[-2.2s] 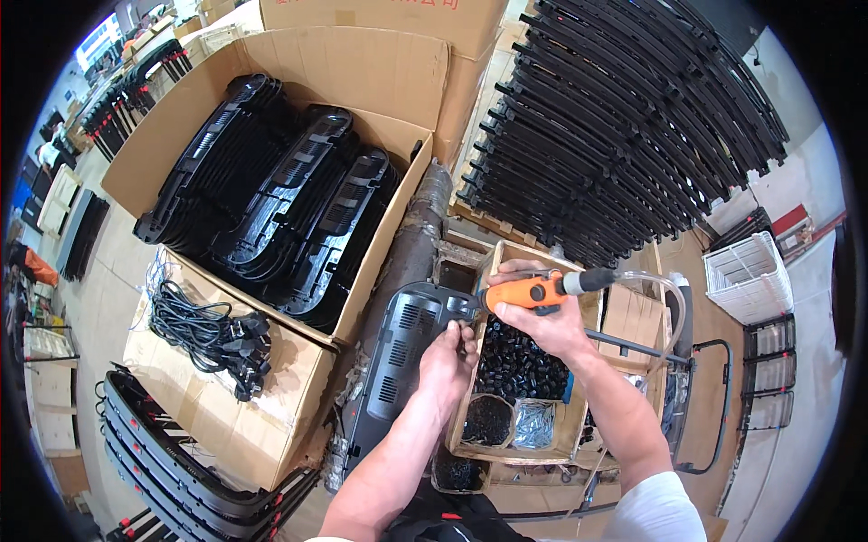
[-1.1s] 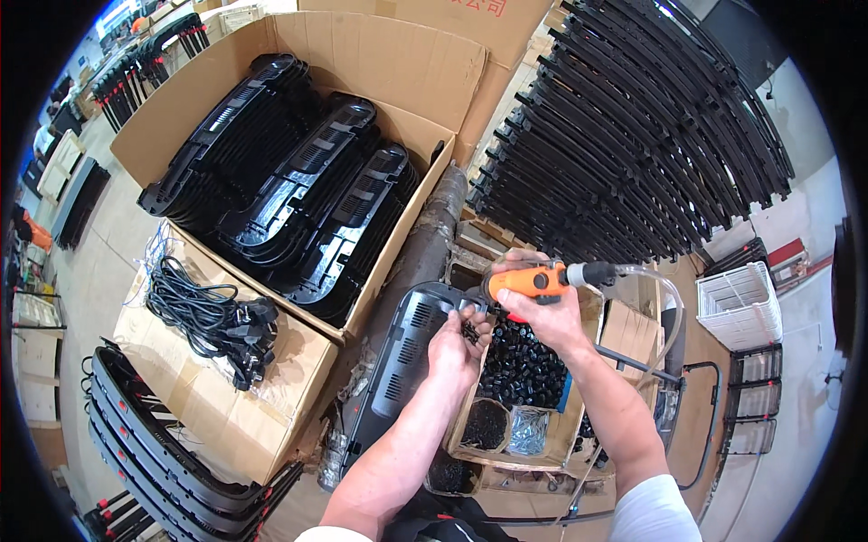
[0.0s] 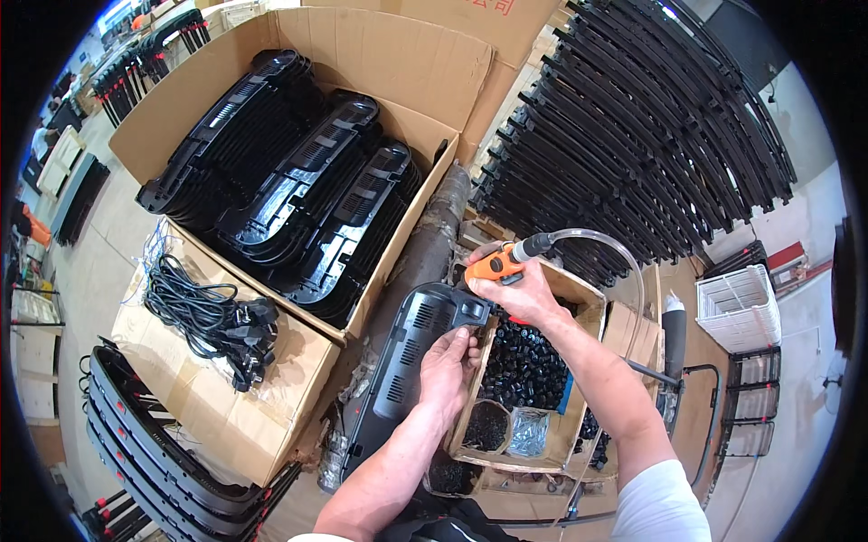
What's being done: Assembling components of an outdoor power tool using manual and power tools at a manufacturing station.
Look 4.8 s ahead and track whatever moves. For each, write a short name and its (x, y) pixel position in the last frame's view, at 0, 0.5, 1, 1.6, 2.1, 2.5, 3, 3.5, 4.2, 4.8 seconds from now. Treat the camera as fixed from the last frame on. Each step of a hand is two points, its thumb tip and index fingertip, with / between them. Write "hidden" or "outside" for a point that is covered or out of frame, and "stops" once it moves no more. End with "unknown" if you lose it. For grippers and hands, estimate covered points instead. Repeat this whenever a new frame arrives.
orange pneumatic screwdriver: (499, 263) (518, 283) (488, 293) (448, 291) (528, 360) (619, 474) (631, 468) (601, 450) (556, 388) (556, 388)
left hand: (460, 331)/(471, 328) (433, 315)/(447, 316) (415, 312)/(428, 307) (446, 376)/(460, 376) (423, 426)/(442, 430) (457, 460)/(463, 473) (499, 406)/(492, 400) (491, 357)/(491, 345) (475, 471)/(481, 463) (474, 471)/(482, 465)
right hand: (474, 287)/(477, 264) (485, 302)/(490, 260) (454, 314)/(458, 271) (420, 316)/(422, 289) (485, 375)/(505, 330) (597, 477)/(619, 446) (619, 467)/(630, 445) (589, 449)/(597, 429) (514, 426)/(510, 423) (511, 420)/(512, 414)

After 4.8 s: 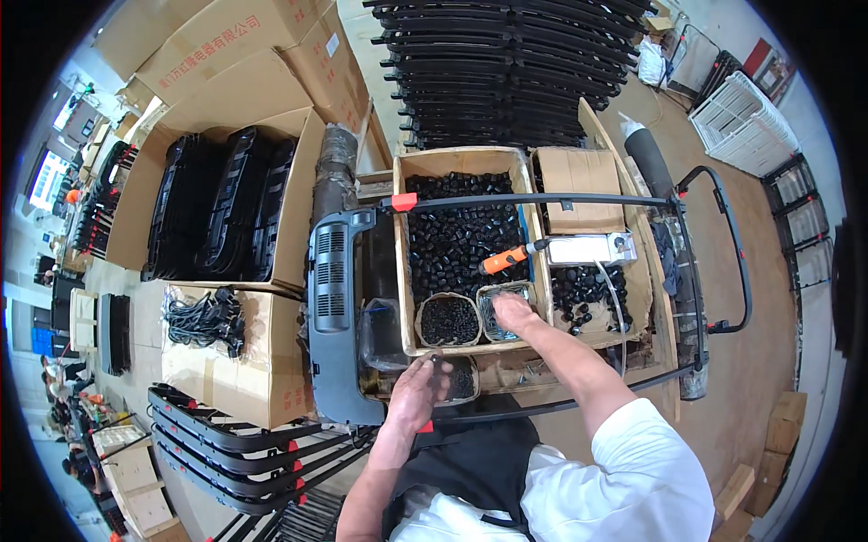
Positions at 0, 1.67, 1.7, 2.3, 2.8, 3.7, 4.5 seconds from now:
left hand: (426, 363)/(437, 356) (384, 368)/(396, 366) (382, 369)/(394, 367) (338, 404)/(343, 393) (323, 403)/(327, 388) (343, 352)/(359, 351) (346, 357)/(370, 352)
right hand: (496, 311)/(496, 305) (389, 365)/(386, 352) (387, 369)/(382, 354) (325, 373)/(318, 359) (324, 357)/(319, 348) (347, 350)/(350, 342) (318, 267)/(314, 258)

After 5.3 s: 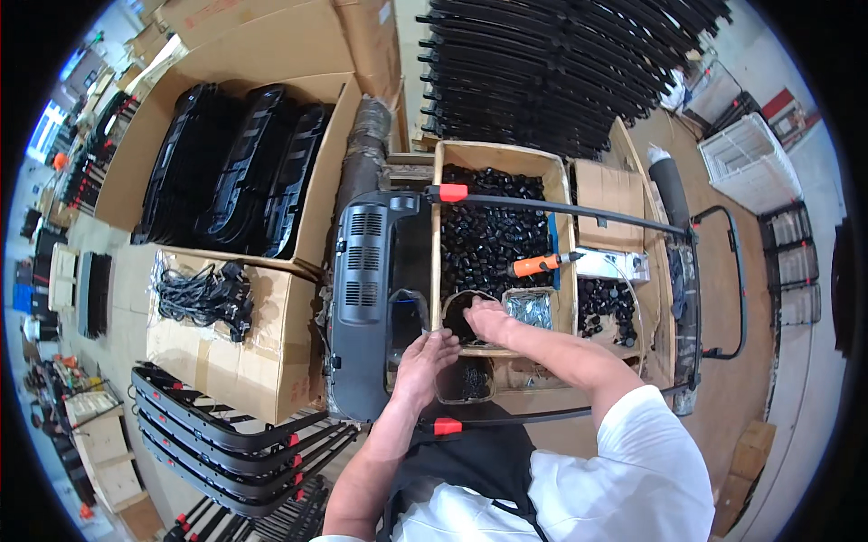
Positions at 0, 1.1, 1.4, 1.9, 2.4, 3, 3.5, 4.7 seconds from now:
orange pneumatic screwdriver: (540, 264) (537, 265) (521, 260) (535, 266) (445, 281) (381, 226) (353, 211) (348, 223)
handful of small black screws: hidden (475, 314) (469, 326) (438, 320) (399, 299) (395, 290) (391, 299) (372, 301)
left hand: (436, 332)/(448, 332) (467, 300)/(480, 302) (470, 313)/(478, 311) (426, 296)/(439, 298) (379, 278)/(393, 276) (371, 275)/(391, 269) (374, 277)/(392, 273) (351, 284)/(371, 276)
right hand: (472, 319)/(475, 319) (518, 272)/(521, 270) (497, 266)/(510, 253) (506, 275)/(516, 248) (428, 293)/(441, 253) (372, 238)/(385, 202) (348, 226)/(359, 192) (346, 242)/(353, 203)

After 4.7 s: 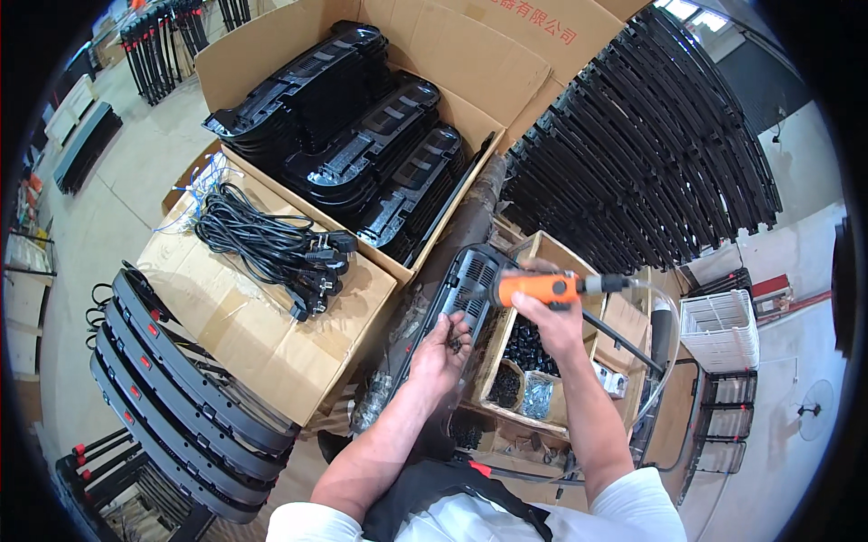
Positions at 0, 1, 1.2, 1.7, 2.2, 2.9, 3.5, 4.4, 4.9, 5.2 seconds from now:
orange pneumatic screwdriver: (542, 287) (552, 326) (551, 326) (547, 318) (518, 288) (510, 292) (531, 387) (463, 390) (462, 390) (486, 425)
handful of small black screws: (454, 340) (465, 339) (464, 340) (470, 337) (480, 370) (456, 382) (445, 389) (433, 414) (426, 427) (420, 415)
left hand: (442, 316)/(462, 318) (447, 312)/(467, 314) (447, 312)/(467, 314) (456, 313)/(475, 311) (482, 351)/(493, 349) (447, 357)/(465, 360) (435, 363)/(453, 361) (435, 408)/(447, 412) (420, 403)/(435, 403) (407, 394)/(422, 394)
right hand: (515, 296)/(524, 264) (526, 329)/(535, 298) (525, 329)/(535, 301) (523, 318)/(534, 291) (492, 293)/(505, 267) (485, 301)/(497, 272) (505, 388)/(514, 350) (446, 390)/(451, 360) (442, 391)/(449, 356) (466, 421)/(476, 382)

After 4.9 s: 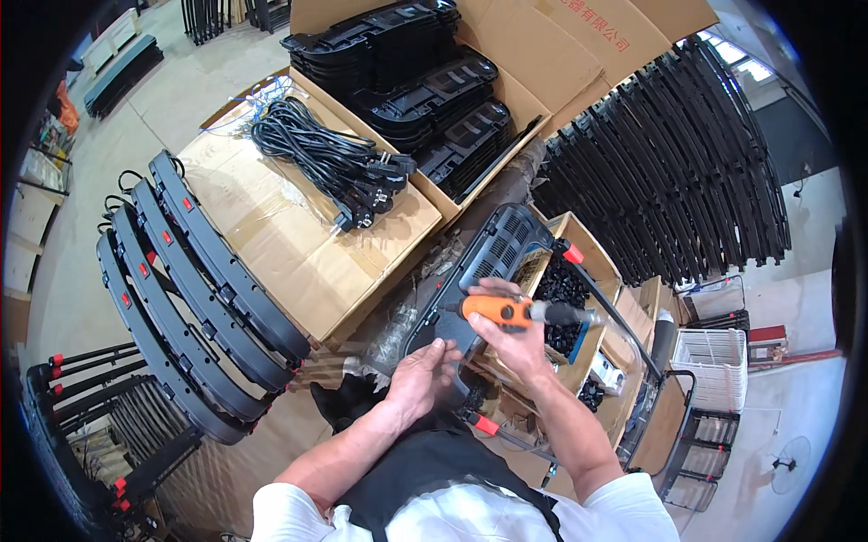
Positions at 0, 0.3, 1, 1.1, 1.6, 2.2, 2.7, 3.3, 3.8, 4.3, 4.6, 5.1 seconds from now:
orange pneumatic screwdriver: (502, 310) (525, 345) (498, 345) (494, 345) (481, 341) (615, 464) (536, 485) (509, 419) stops
black tube frame with vented plastic housing: (464, 282) (464, 282) (464, 282) (464, 282) (464, 282) (464, 282) (464, 282) (464, 282) (473, 289) (449, 271) (321, 227) (40, 347)
left hand: (439, 342)/(454, 345) (428, 331)/(442, 334) (435, 332)/(443, 325) (435, 333)/(443, 326) (444, 351)/(460, 349) (514, 323)/(529, 336) (515, 422)/(498, 416) (492, 419)/(466, 418) (510, 427)/(498, 427) (473, 412)/(474, 411) (403, 479)/(413, 471) (105, 472)/(102, 448)
right hand: (473, 320)/(483, 289) (496, 352)/(509, 315) (469, 351)/(483, 316) (466, 351)/(481, 315) (451, 348)/(458, 321) (594, 466)/(613, 448) (530, 479)/(528, 475) (490, 469)/(479, 469) (605, 300)/(603, 301) (626, 278)/(622, 287) (738, 293)/(721, 296) outside

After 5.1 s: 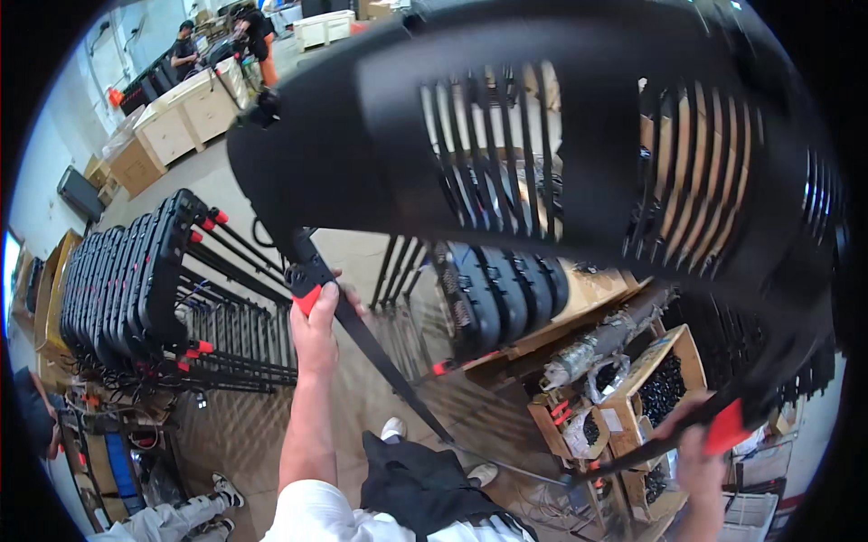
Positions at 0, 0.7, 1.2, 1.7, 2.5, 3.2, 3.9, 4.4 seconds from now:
black tube frame with vented plastic housing: (542, 163) (407, 295) (430, 279) (430, 279) hidden hidden hidden hidden
bare black tube frame with red clips: (725, 521) (725, 521) (725, 521) (725, 521) outside (670, 531) (683, 462) (673, 452)
left hand: (334, 287)/(340, 274) (366, 241)/(365, 233) (386, 267)/(405, 271) (408, 356)/(393, 352) (626, 474)/(620, 476) (673, 463)/(670, 462) (600, 346)/(591, 348) (592, 322)/(585, 310)
right hand: (687, 430)/(684, 412) (425, 417)/(428, 409) (445, 429)/(454, 435) (554, 523)/(552, 527) outside outside (630, 528)/(626, 526) (615, 509)/(603, 510)

